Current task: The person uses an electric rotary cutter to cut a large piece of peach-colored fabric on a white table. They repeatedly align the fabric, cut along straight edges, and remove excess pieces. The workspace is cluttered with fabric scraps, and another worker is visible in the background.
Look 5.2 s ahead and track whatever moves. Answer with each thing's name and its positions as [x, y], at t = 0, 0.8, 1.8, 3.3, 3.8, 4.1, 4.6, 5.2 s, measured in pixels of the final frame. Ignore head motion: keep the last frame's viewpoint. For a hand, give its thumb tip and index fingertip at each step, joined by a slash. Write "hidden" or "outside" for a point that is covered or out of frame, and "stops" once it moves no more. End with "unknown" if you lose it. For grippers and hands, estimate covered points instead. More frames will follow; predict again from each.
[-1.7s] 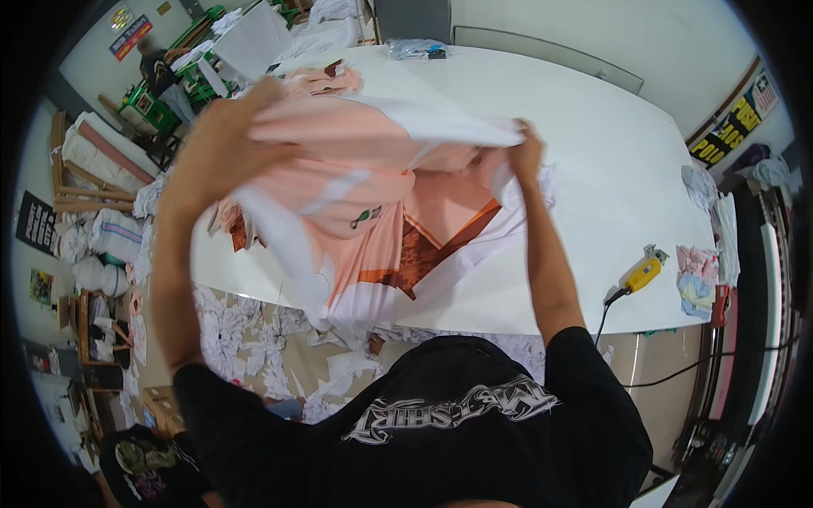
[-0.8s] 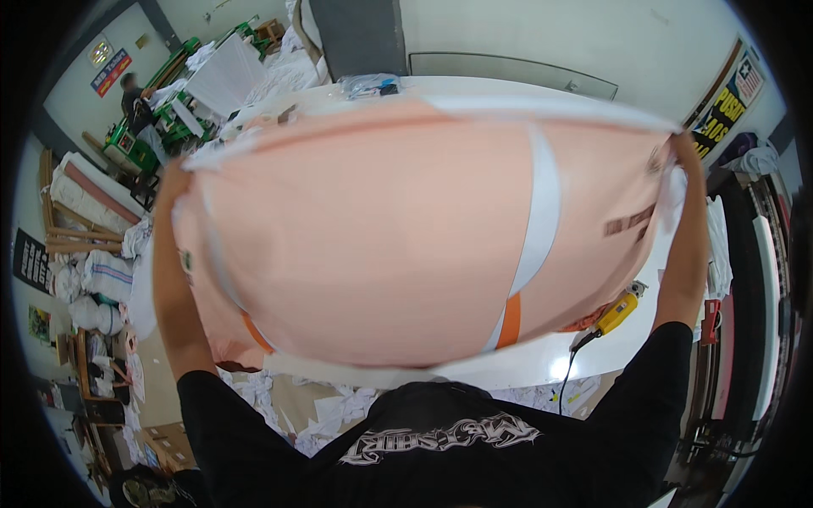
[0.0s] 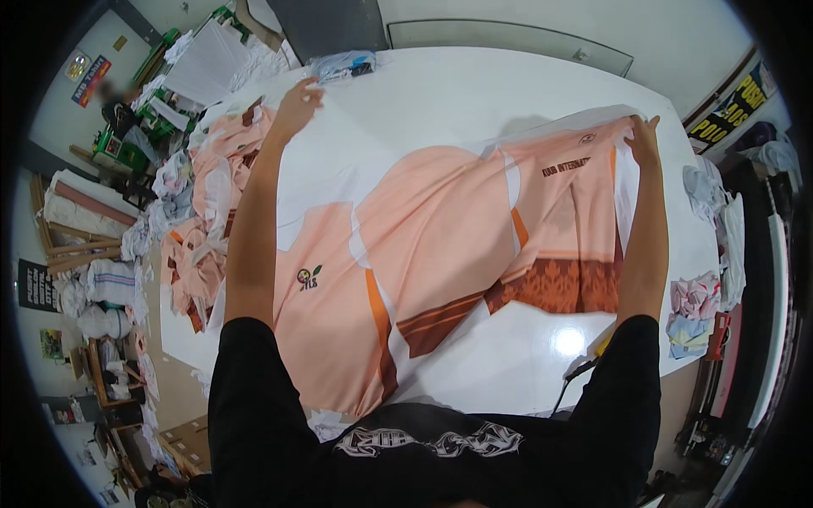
peach printed fabric with chest logos: [426, 248] [419, 214] [443, 158] [414, 249] [417, 259] [411, 273] [399, 287] [389, 283]
yellow electric rotary cutter: [605, 344] [605, 344] [605, 344] [626, 338] [630, 336] [583, 408] [450, 442] [445, 423]
left hand: [327, 95]/[325, 87] [284, 137]/[278, 137] [365, 258]/[335, 236] [326, 345]/[291, 324] [426, 376]/[418, 343] [421, 399]/[426, 376] [374, 370]/[369, 317] [380, 369]/[375, 317]
right hand: [646, 118]/[662, 119] [570, 124]/[574, 119] [596, 242]/[616, 228] [590, 333]/[620, 330] [630, 321]/[623, 324] [578, 402]/[583, 397] [448, 451]/[472, 441] [447, 430]/[468, 423]

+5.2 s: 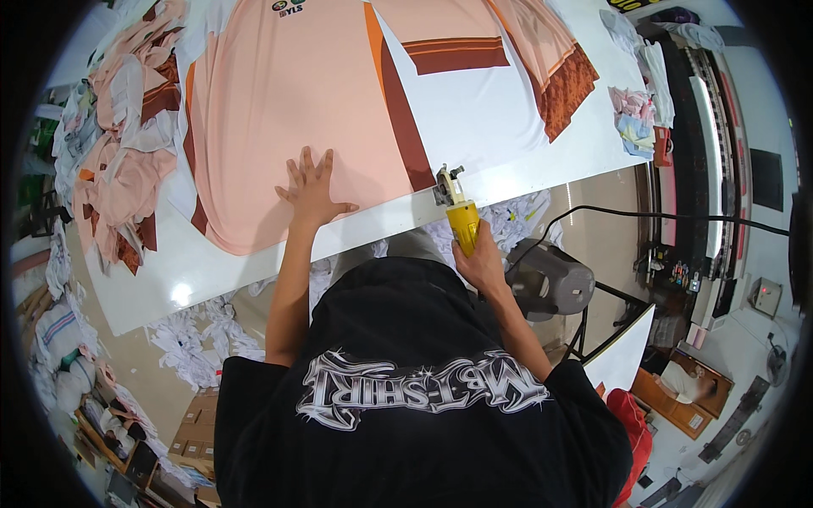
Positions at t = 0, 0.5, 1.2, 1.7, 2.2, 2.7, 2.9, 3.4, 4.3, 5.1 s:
peach printed fabric with chest logos: [337, 108] [345, 99] [327, 97] [316, 94] [309, 89] [304, 93] [302, 94] [301, 93] hidden [265, 114]
yellow electric rotary cutter: [461, 217] [455, 179] [433, 105] [414, 52] [400, 21] [393, 5] outside outside outside outside
right hand: [456, 242]/[474, 225] [452, 203]/[470, 187] [432, 127]/[449, 115] [413, 71]/[430, 60] [400, 35]/[417, 26] [394, 18]/[409, 7] [385, 8]/outside outside outside [433, 1]/outside

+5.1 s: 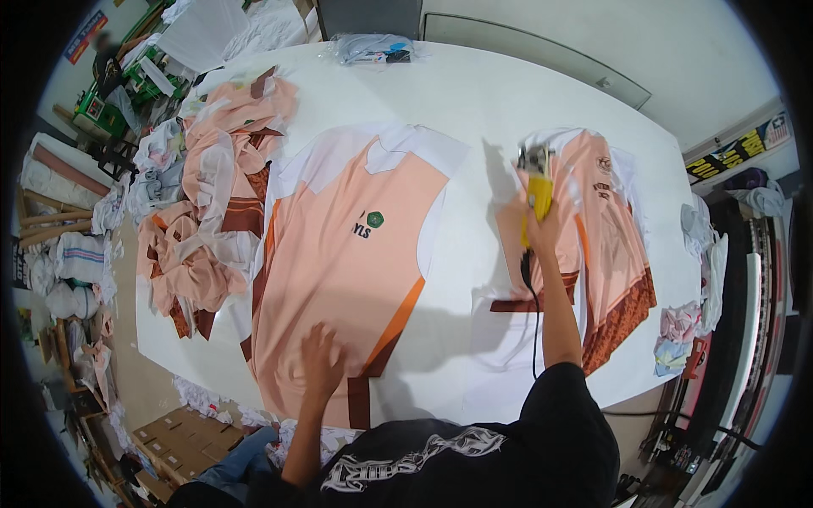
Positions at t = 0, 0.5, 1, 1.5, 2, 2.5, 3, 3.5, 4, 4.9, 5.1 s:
peach printed fabric with chest logos: [340, 273] [339, 289] [349, 298] [345, 293] [344, 290] [350, 289] [356, 291] [355, 290] [322, 292] [309, 307] [308, 308]
peach fabric section with brown patterned hem: [591, 248] [584, 284] stops
yellow electric rotary cutter: [539, 190] [491, 359] [454, 362] [454, 359] [447, 346] [449, 324] [470, 296] [494, 275] [519, 284] [417, 395] [417, 397]
left hand: [347, 353]/[334, 331] [378, 358]/[350, 308] [384, 366]/[361, 312] [388, 365]/[364, 311] [394, 365]/[367, 313] [394, 362]/[373, 316] [402, 370]/[379, 318] [403, 372]/[378, 319] [290, 357]/[284, 326] [353, 358]/[338, 302] [354, 358]/[340, 302]
right hand: [530, 206]/[546, 196] [493, 384]/[510, 359] [452, 387]/[470, 371] [447, 382]/[470, 367] [435, 367]/[460, 357] [432, 341]/[459, 340] [451, 308]/[480, 310] [474, 281]/[508, 284] [504, 295]/[524, 294] [404, 414]/[428, 406] [404, 415]/[431, 405]

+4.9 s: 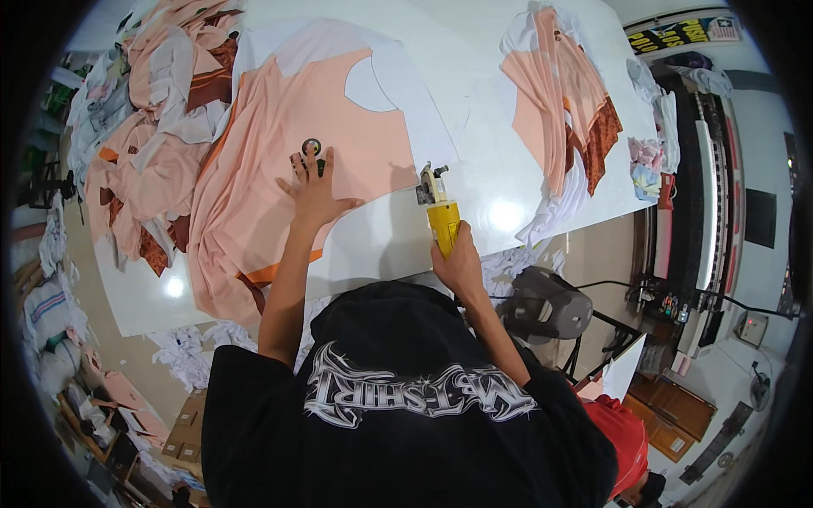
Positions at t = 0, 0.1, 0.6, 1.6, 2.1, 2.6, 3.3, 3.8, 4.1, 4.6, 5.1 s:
peach printed fabric with chest logos: [299, 165] [298, 167] [294, 160] [285, 175] hidden hidden hidden hidden [283, 180] [289, 193] [339, 156]
yellow electric rotary cutter: [442, 218] [443, 220] [441, 183] [454, 178] [450, 187] [439, 175] [420, 143] [417, 116] [421, 103] [493, 110] [553, 158]
left hand: [359, 206]/[330, 150] [361, 205]/[331, 149] [363, 200]/[333, 144] [349, 242]/[322, 175] unknown
right hand: [436, 244]/[457, 227] [436, 245]/[460, 226] [436, 209]/[458, 191] [457, 202]/[471, 181] [457, 212]/[469, 183] [447, 201]/[459, 176] [419, 168]/[438, 152] [410, 140]/[434, 131] [411, 124]/[437, 115] [485, 122]/[500, 124] [548, 170]/[551, 167]

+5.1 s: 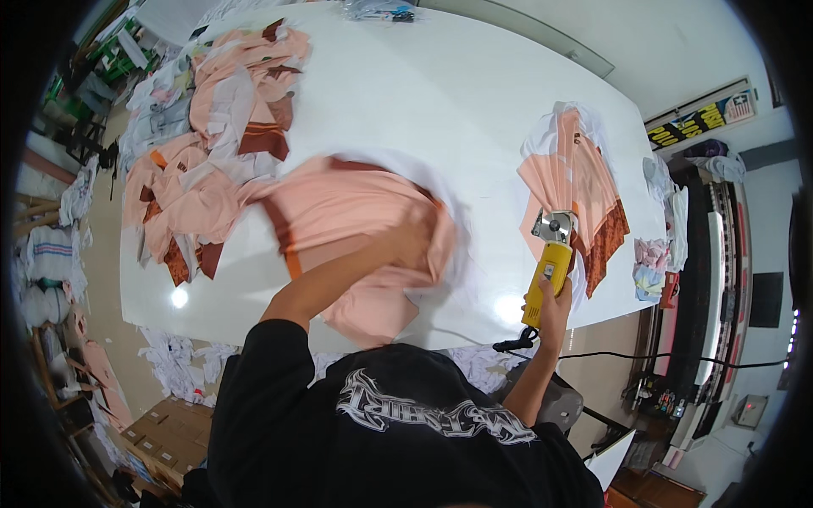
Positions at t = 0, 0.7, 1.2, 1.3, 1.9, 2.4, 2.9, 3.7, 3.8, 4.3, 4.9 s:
peach printed fabric with chest logos: [362, 235] [359, 147] [363, 173] [359, 190] [362, 209] [364, 207] [365, 205] [365, 189] [367, 179] [398, 174] [394, 187]
yellow electric rotary cutter: [551, 267] [561, 278] [507, 271] [495, 282] [477, 244] [480, 213] [480, 155] [488, 137] [506, 156] [501, 282] [472, 293]
left hand: [425, 243]/[432, 211] [348, 151]/[309, 141] [415, 259]/[379, 208] [401, 288]/[369, 231] [391, 315]/[370, 251] unknown
right hand: [544, 278]/[549, 275] [551, 288]/[555, 287] [502, 294]/[518, 280] [491, 306]/[507, 291] [469, 265]/[488, 256] [471, 233]/[490, 226] [472, 172]/[492, 165] [485, 146]/[491, 143] [501, 165]/[507, 161] [500, 304]/[515, 283] [467, 315]/[487, 297]

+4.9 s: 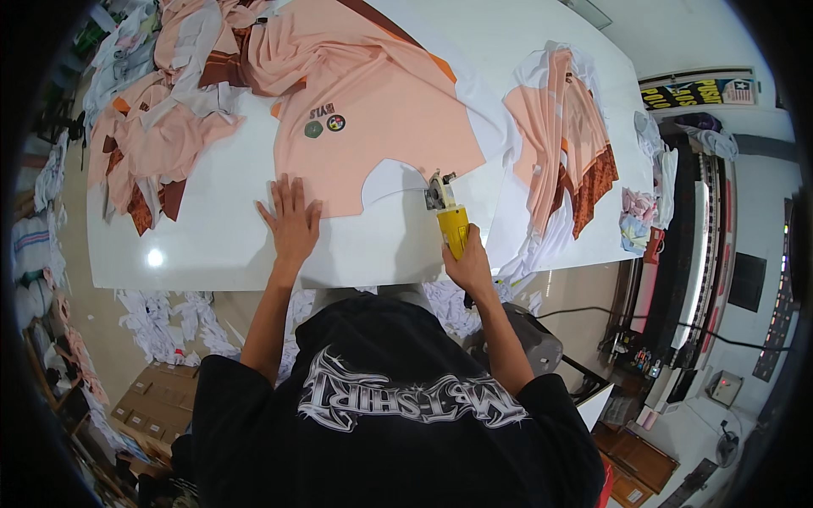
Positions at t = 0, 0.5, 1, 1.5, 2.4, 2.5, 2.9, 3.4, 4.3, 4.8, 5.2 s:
peach printed fabric with chest logos: [368, 108] [368, 106] [354, 105] [353, 101] [350, 100] [349, 100] [357, 103] [363, 112] [361, 114] stops
yellow electric rotary cutter: [452, 222] [452, 206] [447, 186] [441, 170] [422, 158] [421, 158] [461, 215] [407, 276] [396, 246] [393, 231] [399, 214]
right hand: [447, 246]/[469, 227] [451, 231]/[468, 211] [452, 211]/[464, 186] [452, 194]/[457, 167] [439, 179]/[438, 150] [439, 178]/[438, 153] [472, 239]/[477, 208] [400, 301]/[423, 285] [390, 272]/[412, 259] [378, 252]/[402, 247] [380, 230]/[405, 231]

